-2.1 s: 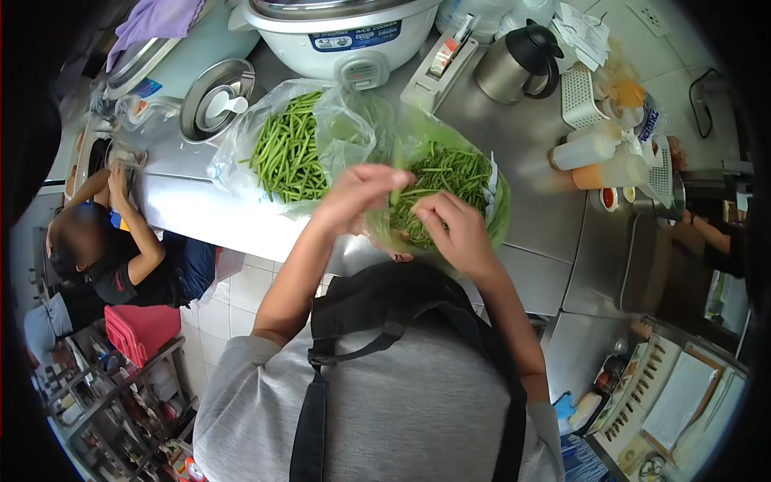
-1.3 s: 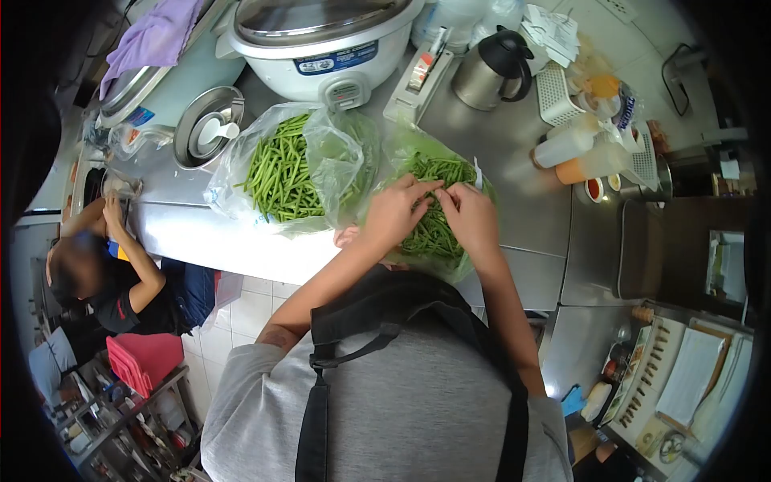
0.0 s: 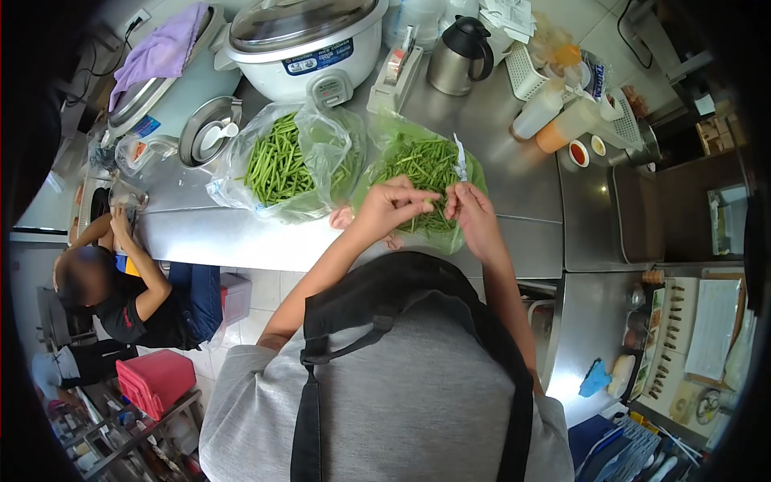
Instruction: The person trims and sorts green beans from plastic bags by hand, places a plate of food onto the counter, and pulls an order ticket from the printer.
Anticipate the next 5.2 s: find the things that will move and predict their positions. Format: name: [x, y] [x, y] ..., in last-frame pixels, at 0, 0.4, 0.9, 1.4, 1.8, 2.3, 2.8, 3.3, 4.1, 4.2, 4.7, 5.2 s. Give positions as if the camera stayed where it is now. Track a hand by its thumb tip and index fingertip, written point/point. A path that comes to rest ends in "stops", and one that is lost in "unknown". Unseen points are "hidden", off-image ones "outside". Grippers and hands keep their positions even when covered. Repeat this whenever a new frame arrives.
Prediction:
green bean: [442, 199] [419, 193] [387, 169] hidden hidden hidden hidden hidden hidden hidden hidden hidden
green bean: hidden hidden hidden [416, 205] [421, 197] [431, 194] [415, 208] [339, 163] hidden hidden hidden hidden
left hand: [425, 209]/[433, 193] [420, 180]/[423, 171] [388, 169]/[383, 167] [281, 149]/[271, 139] [411, 200]/[419, 189] [420, 207]/[416, 200] [416, 195]/[417, 192] [335, 163]/[332, 169] [400, 189]/[398, 183] [400, 190]/[397, 186] [410, 185]/[409, 181] [409, 186]/[407, 181]
right hand: [459, 188]/[445, 188] [423, 201]/[414, 203] [436, 167]/[430, 167] [412, 206]/[419, 202] [421, 201]/[429, 199] [442, 186]/[443, 198] [422, 209]/[412, 216] [433, 180]/[426, 176] [419, 189]/[418, 179] [418, 193]/[416, 182] [422, 192]/[425, 187] [429, 182]/[424, 182]

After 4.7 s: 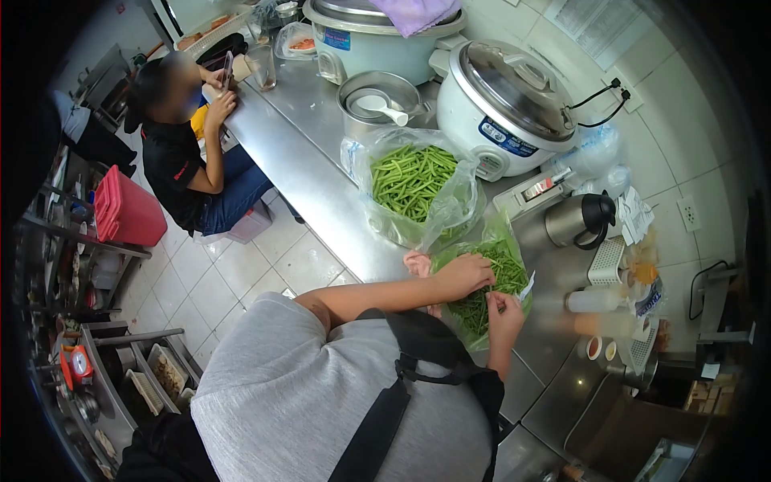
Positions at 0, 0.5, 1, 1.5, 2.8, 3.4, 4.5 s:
green bean: [490, 289] [494, 291] [482, 286] [476, 271] hidden hidden hidden
green bean: hidden hidden hidden hidden [504, 286] hidden [498, 301]
left hand: [488, 285]/[489, 282] [492, 288]/[493, 283] [485, 277]/[483, 275] [484, 257]/[481, 269] [494, 286]/[500, 276] [472, 290]/[478, 284] [492, 296]/[495, 296]
right hand: [490, 296]/[494, 294] [501, 295]/[497, 290] [480, 294]/[477, 295] [485, 292]/[482, 286] [511, 291]/[516, 286] [479, 312]/[482, 311] [510, 306]/[503, 304]

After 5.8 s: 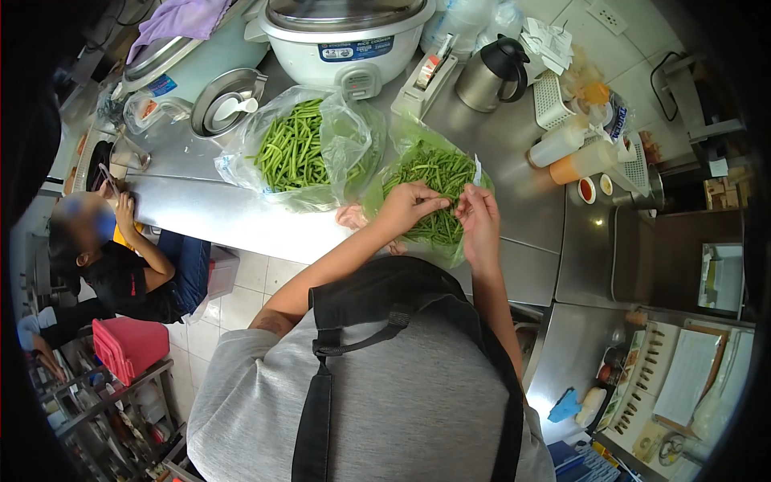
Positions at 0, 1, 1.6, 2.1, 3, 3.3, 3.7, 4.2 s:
green bean: [454, 202] [431, 199] hidden hidden hidden hidden hidden hidden
green bean: hidden hidden hidden hidden [443, 196] [444, 193] [432, 177] [455, 194]
left hand: [443, 204]/[444, 200] [437, 185]/[444, 186] [289, 146]/[272, 117] [408, 203]/[411, 190] [434, 203]/[428, 196] [437, 203]/[431, 199] [429, 185]/[431, 179] [442, 198]/[446, 193]
right hand: [469, 192]/[463, 191] [440, 208]/[432, 209] [445, 201]/[446, 190] [434, 202]/[437, 194] [452, 196]/[448, 198] [451, 188]/[450, 191] [456, 178]/[451, 179] [472, 183]/[464, 178]

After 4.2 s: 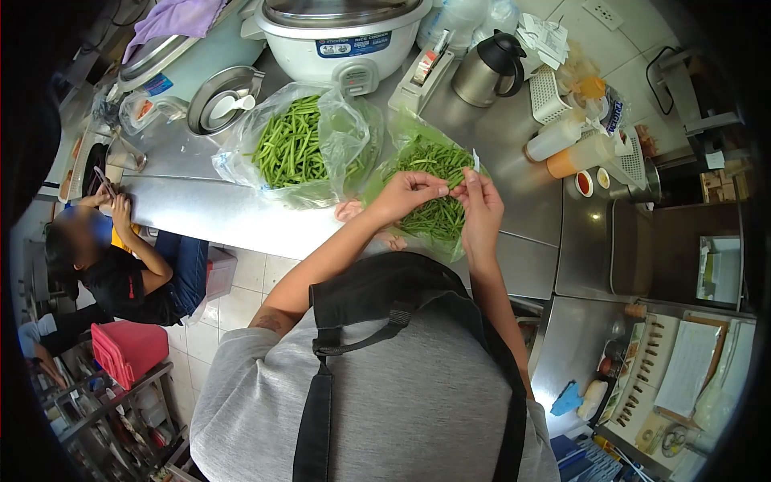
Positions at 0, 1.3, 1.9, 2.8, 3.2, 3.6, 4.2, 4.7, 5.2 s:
green bean: [455, 188] [418, 184] [417, 189] [288, 113] hidden hidden hidden hidden hidden
left hand: [442, 192]/[446, 187] [419, 177]/[422, 177] [414, 168]/[424, 173] [293, 121]/[286, 112] [370, 160]/[377, 141] [398, 202]/[406, 192] [412, 204]/[410, 199] [411, 180]/[407, 178] [410, 172]/[407, 173]
right hand: [472, 176]/[464, 171] [443, 199]/[445, 194] [459, 188]/[444, 186] [452, 180]/[444, 177] [413, 201]/[423, 201] [414, 203]/[421, 198] [423, 205]/[429, 203] [439, 194]/[440, 188] [417, 206]/[421, 202]

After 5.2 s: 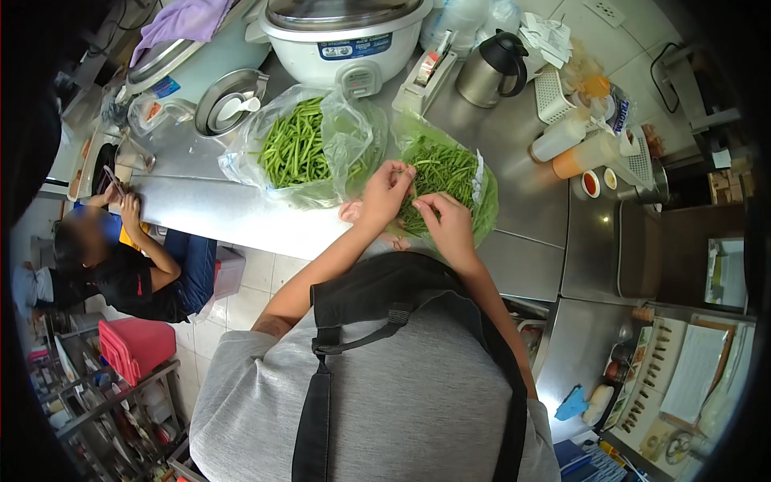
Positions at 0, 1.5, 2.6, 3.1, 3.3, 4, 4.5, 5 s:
left hand: [412, 172]/[410, 173] [392, 202]/[383, 192] [412, 204]/[410, 196] [427, 207]/[432, 190] [427, 209]/[434, 195] [411, 216]/[416, 208] [407, 208]/[415, 192] [438, 210]/[445, 194]
right hand: [418, 205]/[422, 202] [423, 222]/[430, 229] [435, 212]/[438, 200] [438, 211]/[442, 210] [438, 211]/[443, 212] [434, 224]/[438, 215] [429, 231]/[435, 216] [449, 201]/[446, 195]

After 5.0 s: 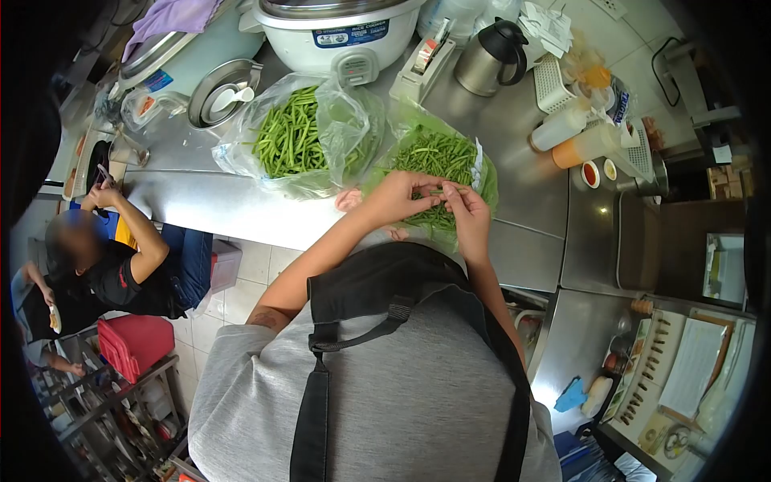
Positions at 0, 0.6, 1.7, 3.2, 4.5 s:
green bean: hidden hidden [413, 215] [438, 178] [432, 195]
left hand: [437, 199]/[444, 183] [430, 194]/[431, 186] [375, 171]/[379, 155] [435, 161]/[443, 162] [426, 191]/[428, 192]
right hand: [448, 189]/[445, 184] [446, 193]/[444, 194] [421, 222]/[423, 213] [437, 190]/[435, 191] [449, 200]/[434, 201]

